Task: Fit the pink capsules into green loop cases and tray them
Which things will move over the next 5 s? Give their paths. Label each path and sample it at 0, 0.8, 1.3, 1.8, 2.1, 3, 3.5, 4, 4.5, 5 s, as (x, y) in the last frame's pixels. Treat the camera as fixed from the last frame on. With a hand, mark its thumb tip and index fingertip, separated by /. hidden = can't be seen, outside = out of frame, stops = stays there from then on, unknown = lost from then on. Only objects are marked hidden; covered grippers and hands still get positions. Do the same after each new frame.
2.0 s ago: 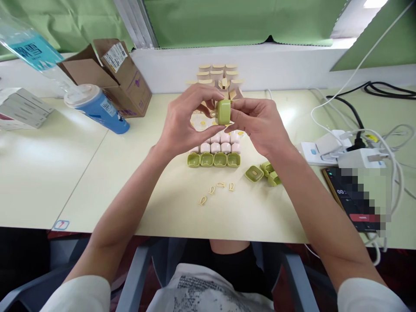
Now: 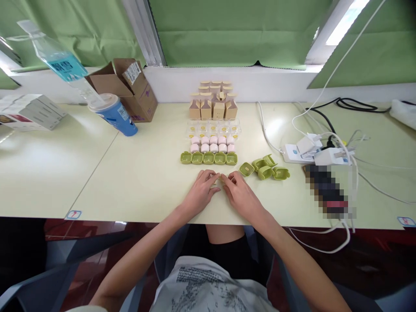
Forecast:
green plastic case: (246, 169) (250, 175) (250, 183) (240, 172) (221, 184) (218, 187) (216, 189) (190, 176) (190, 171) (191, 169)
small yellow loop: hidden hidden hidden hidden (214, 185) (222, 183) (221, 183) (241, 181) (243, 189) (243, 189)
left hand: (216, 186)/(222, 176) (186, 166)/(182, 154) (192, 167)/(187, 153) (199, 165)/(190, 147) (225, 195)/(225, 173) (214, 193)/(224, 181) (213, 194)/(221, 184) (189, 181)/(189, 170) (190, 177)/(185, 162) (192, 176)/(184, 159)
right hand: (227, 185)/(219, 177) (248, 176)/(247, 162) (246, 185)/(246, 173) (237, 175)/(236, 163) (224, 190)/(228, 180) (219, 185)/(217, 192) (220, 187)/(217, 191) (246, 182)/(245, 184) (256, 173)/(254, 173) (257, 170)/(259, 167)

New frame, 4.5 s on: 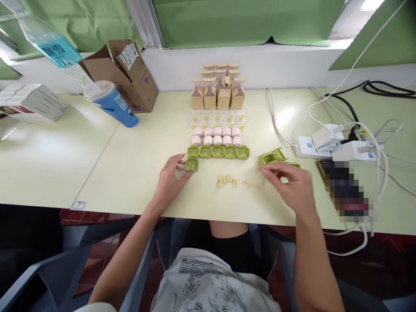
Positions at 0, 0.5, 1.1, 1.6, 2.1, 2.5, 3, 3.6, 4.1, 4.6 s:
green plastic case: (272, 167) (271, 166) (267, 170) (217, 186) (213, 195) (213, 193) (209, 195) (206, 198) (197, 184) (208, 182)
small yellow loop: hidden hidden hidden (209, 187) (205, 195) (209, 193) (214, 191) (220, 188) (235, 179) hidden
left hand: (191, 170)/(185, 155) (193, 170)/(184, 151) (198, 180)/(194, 165) (210, 190)/(211, 183) (208, 191)/(207, 192) (206, 189)/(207, 191) (210, 202)/(202, 193) (205, 203)/(208, 187) (205, 195)/(200, 175) (209, 190)/(209, 169)
right hand: (263, 168)/(260, 168) (264, 165)/(266, 161) (262, 179)/(268, 161) (218, 196)/(217, 176) (216, 204)/(214, 186) (214, 201)/(211, 185) (211, 206)/(208, 189) (218, 199)/(209, 197) (237, 182)/(231, 181) (213, 194)/(206, 186)

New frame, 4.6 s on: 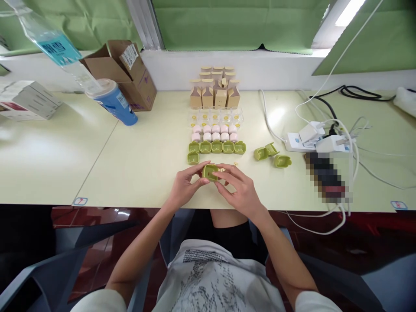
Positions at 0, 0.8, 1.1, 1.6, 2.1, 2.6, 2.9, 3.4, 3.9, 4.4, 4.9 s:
green plastic case: (211, 172) (206, 159) stops
green plastic case: (261, 154) (261, 154) (261, 154) (261, 157) (262, 161) (254, 162) (228, 181) (225, 183) (222, 184) (220, 185) (223, 183)
left hand: (212, 180)/(211, 162) (190, 164)/(188, 155) (190, 165)/(188, 154) (177, 159)/(179, 157) (199, 170)/(203, 171) (210, 175)/(213, 171) (217, 188)/(218, 185) (212, 184)/(216, 187) (209, 182)/(215, 186) (219, 195)/(218, 171) (222, 191)/(227, 175)
right hand: (216, 183)/(209, 176) (212, 162)/(208, 165) (214, 162)/(209, 158) (259, 163)/(255, 156) (258, 163)/(257, 151) (250, 168)/(253, 150) (226, 193)/(224, 174) (224, 195)/(220, 177) (221, 192)/(218, 176) (218, 194)/(225, 185) (224, 182)/(221, 184)

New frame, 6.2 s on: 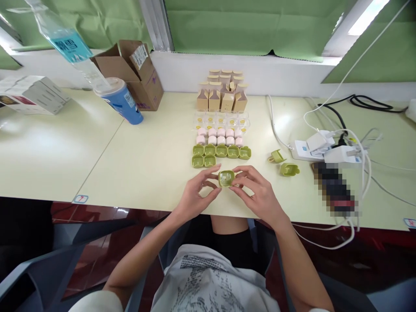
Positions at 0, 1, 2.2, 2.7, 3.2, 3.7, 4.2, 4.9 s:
green plastic case: (226, 179) (221, 162) stops
green plastic case: (289, 170) (289, 170) (289, 161) (235, 181) (230, 184) (228, 186) (226, 185) (222, 183)
left hand: (219, 186)/(220, 168) (195, 173)/(192, 156) (249, 196)/(251, 185) (226, 183)/(227, 180) (220, 184)/(220, 187) (220, 184)/(221, 188) (218, 183)/(220, 188) (222, 191)/(222, 175)
right hand: (232, 184)/(230, 186) (219, 176)/(235, 166) (280, 165)/(294, 155) (233, 192)/(242, 174) (228, 196)/(234, 185) (224, 195)/(234, 191) (223, 193)/(233, 193) (229, 191)/(219, 187)

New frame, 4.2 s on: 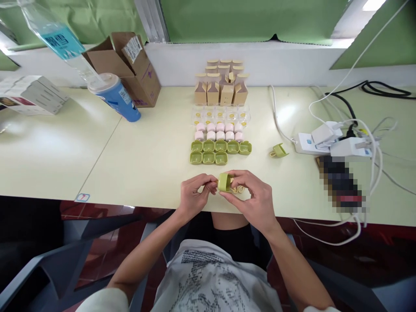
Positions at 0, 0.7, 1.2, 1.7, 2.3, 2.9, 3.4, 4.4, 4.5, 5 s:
green plastic case: (224, 182) (220, 180) (212, 173) (223, 178) (232, 159) stops
green plastic case: (280, 151) (280, 151) (280, 151) (280, 151) (280, 151) (283, 154) (230, 185) (225, 187) stops
left hand: (217, 180)/(218, 186) (220, 188)/(220, 172) (211, 179)/(210, 165) (221, 185)/(219, 172) (192, 164)/(190, 153) (188, 164)/(191, 159) (220, 190)/(224, 182) (216, 186)/(222, 186) (215, 185)/(222, 187) (215, 191)/(221, 195)
right hand: (222, 191)/(231, 191) (227, 189)/(217, 184) (245, 181)/(239, 182) (229, 186)/(224, 187) (240, 166)/(233, 160) (279, 158)/(282, 158) (226, 195)/(225, 176) (224, 194)/(222, 176) (223, 195)/(221, 178) (223, 200)/(220, 178)

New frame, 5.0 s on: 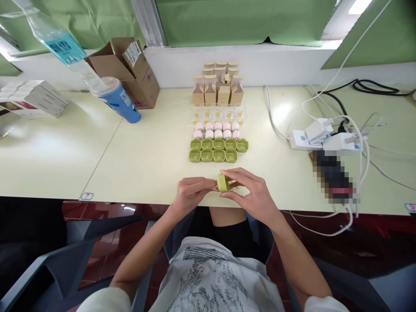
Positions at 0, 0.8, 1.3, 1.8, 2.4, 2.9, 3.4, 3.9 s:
green plastic case: (222, 183) (218, 190) (218, 200) (218, 189) (220, 179) (256, 156) (243, 156) (244, 155)
left hand: (214, 185)/(219, 188) (212, 186)/(212, 184) (211, 194)/(218, 196) (220, 195)/(222, 183) (226, 191)/(219, 171) (195, 162)/(189, 149) (193, 162)/(188, 147) (193, 159)/(186, 147)
right hand: (221, 193)/(218, 173) (215, 201)/(215, 190) (223, 199)/(217, 199) (224, 191)/(224, 190) (220, 187)/(219, 171) (248, 163)/(254, 150) (246, 163)/(246, 147) (253, 164)/(250, 145)

